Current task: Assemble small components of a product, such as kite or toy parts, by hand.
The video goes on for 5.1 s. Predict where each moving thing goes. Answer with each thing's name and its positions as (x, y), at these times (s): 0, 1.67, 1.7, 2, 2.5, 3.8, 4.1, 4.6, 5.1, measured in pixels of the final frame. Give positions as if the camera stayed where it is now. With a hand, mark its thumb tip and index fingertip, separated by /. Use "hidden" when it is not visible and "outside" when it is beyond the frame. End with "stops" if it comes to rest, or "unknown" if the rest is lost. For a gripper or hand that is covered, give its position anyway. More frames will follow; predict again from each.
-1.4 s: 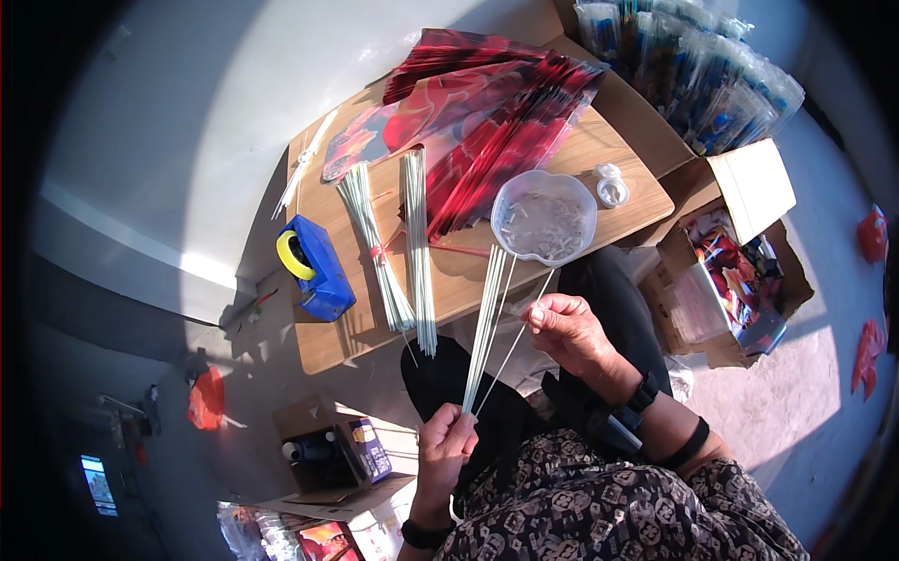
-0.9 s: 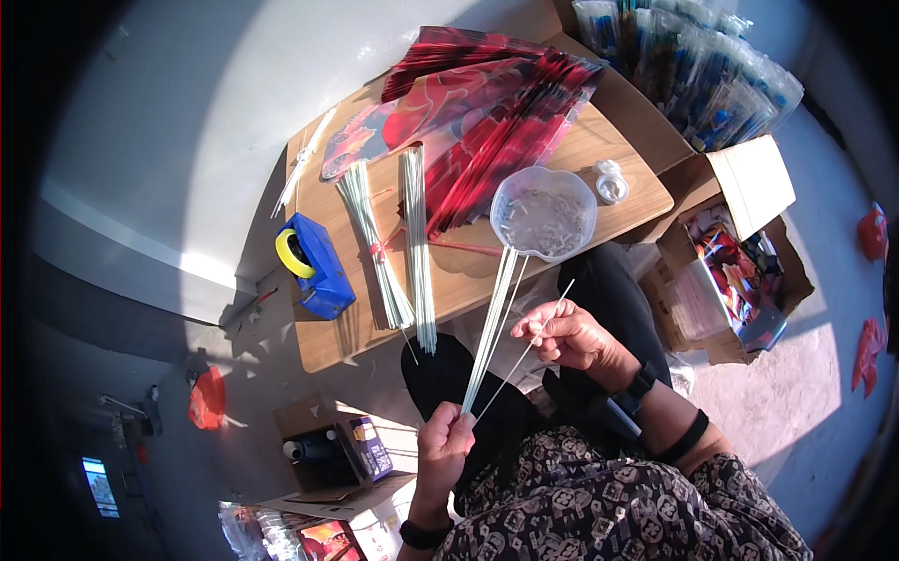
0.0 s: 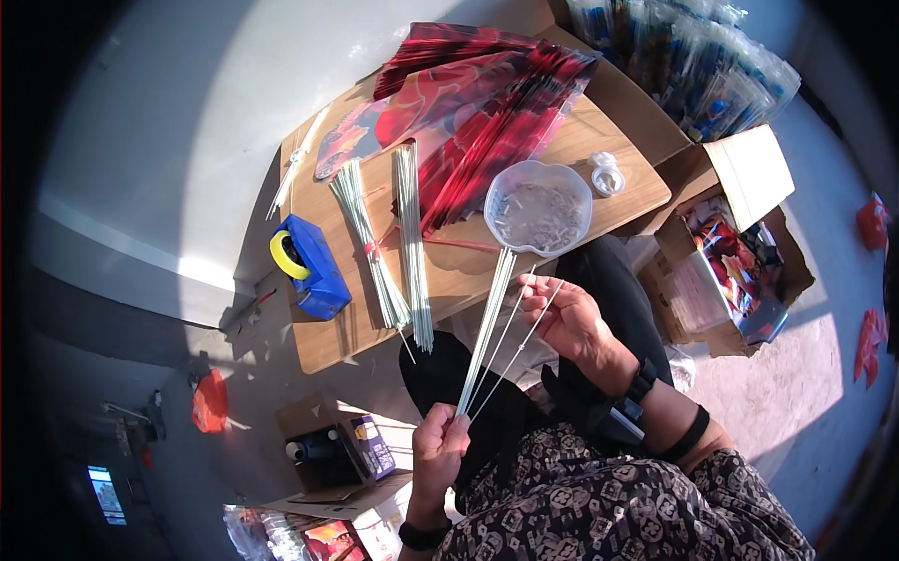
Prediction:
right hand: (538, 282)/(525, 280) (562, 263)/(552, 272) (562, 262)/(552, 272) (561, 263)/(554, 273) (561, 265)/(555, 274) (527, 306)/(517, 306) (523, 307)/(523, 308) (539, 289)/(523, 289) (557, 277)/(545, 274)

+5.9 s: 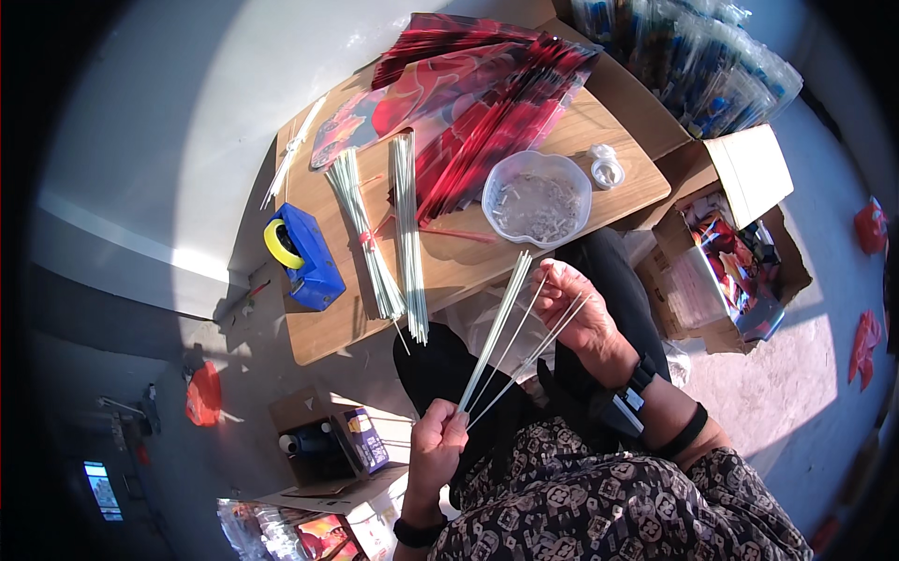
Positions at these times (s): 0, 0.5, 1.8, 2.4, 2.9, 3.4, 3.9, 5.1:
right hand: (557, 271)/(545, 267) (551, 276)/(542, 276) (526, 291)/(524, 295) (561, 269)/(547, 266) (550, 280)/(542, 280) (530, 303)/(520, 303) (530, 287)/(530, 290) (563, 265)/(558, 270)

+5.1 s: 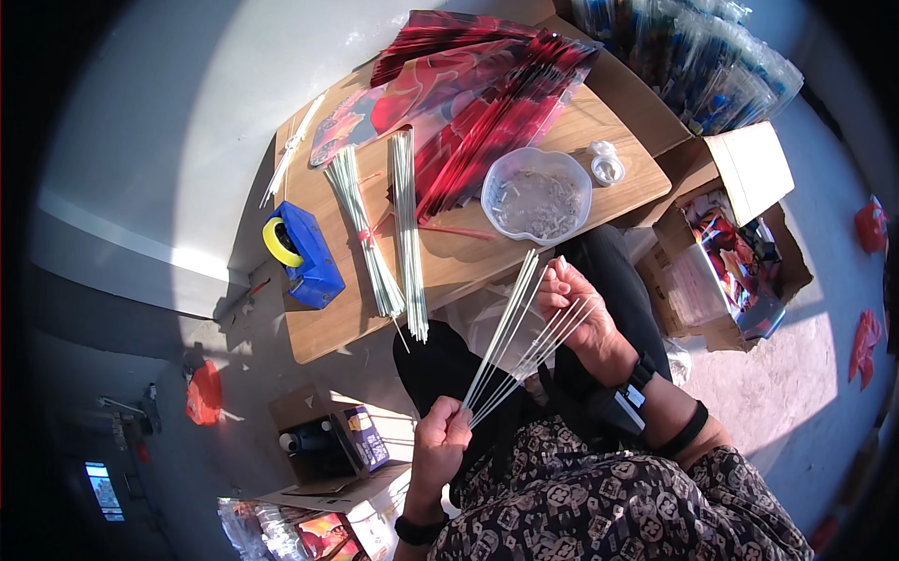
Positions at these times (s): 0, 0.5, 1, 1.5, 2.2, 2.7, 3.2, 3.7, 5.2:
bunch of thin white rods: (503, 339) (508, 341) (502, 339) (499, 337) (495, 340) (481, 335) (483, 333) (484, 335) (489, 344)
right hand: (563, 262)/(558, 267) (560, 257)/(555, 274) (541, 281)/(538, 286) (530, 310)/(517, 303) (532, 281)/(520, 275) (518, 311)/(518, 316) (504, 315)/(515, 320) (504, 316)/(513, 319) (539, 278)/(527, 280)

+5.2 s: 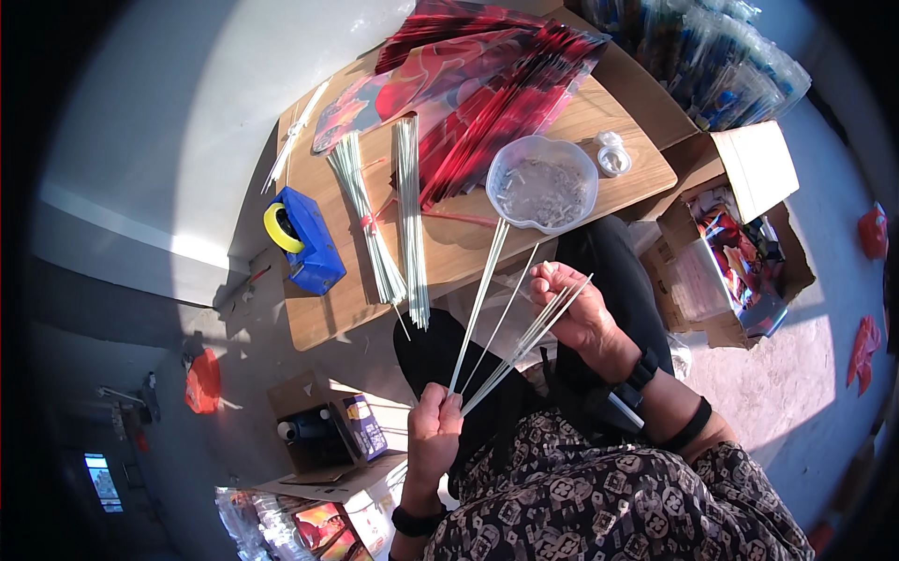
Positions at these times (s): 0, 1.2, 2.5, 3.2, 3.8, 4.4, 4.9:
right hand: (544, 267)/(532, 269) (528, 305)/(521, 296) (521, 288)/(524, 298) (552, 263)/(548, 268) (545, 264)/(546, 269) (543, 266)/(540, 273) (562, 256)/(548, 252)

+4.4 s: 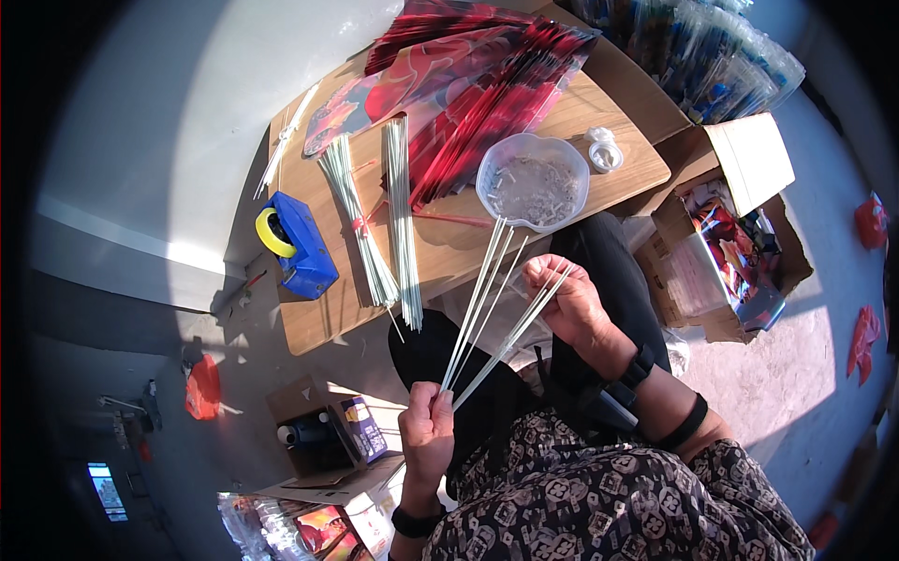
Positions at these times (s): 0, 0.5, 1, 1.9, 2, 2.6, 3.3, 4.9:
bunch of thin white rods: (485, 328) (489, 333) (499, 336) (498, 333) (498, 333) (499, 332) (506, 336) hidden
left hand: (445, 393)/(443, 398) (448, 397)/(446, 401) (455, 397)/(453, 403) stops
right hand: (535, 265)/(532, 272) (554, 255)/(540, 251) (558, 249)/(544, 253) (517, 307)/(507, 305) (522, 294)/(516, 295) (512, 307)/(516, 305) (507, 347)/(509, 341) (554, 256)/(535, 252)

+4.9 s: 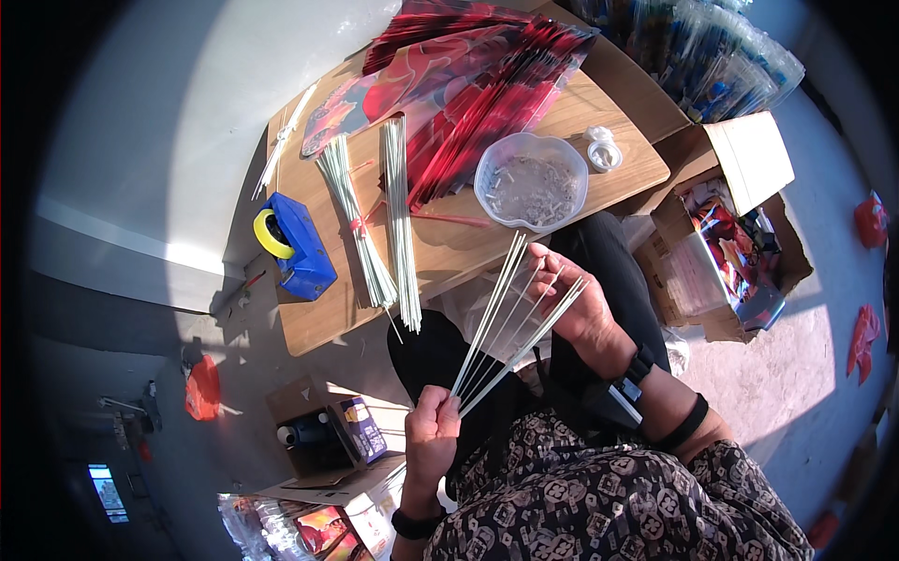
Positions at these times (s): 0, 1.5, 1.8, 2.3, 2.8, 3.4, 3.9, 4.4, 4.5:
right hand: (553, 256)/(534, 252) (557, 247)/(546, 263) (556, 248)/(542, 263) (540, 274)/(526, 276) (525, 329)/(507, 332) (506, 302)/(512, 311) (530, 276)/(519, 281) (553, 261)/(540, 256) (559, 256)/(544, 251)

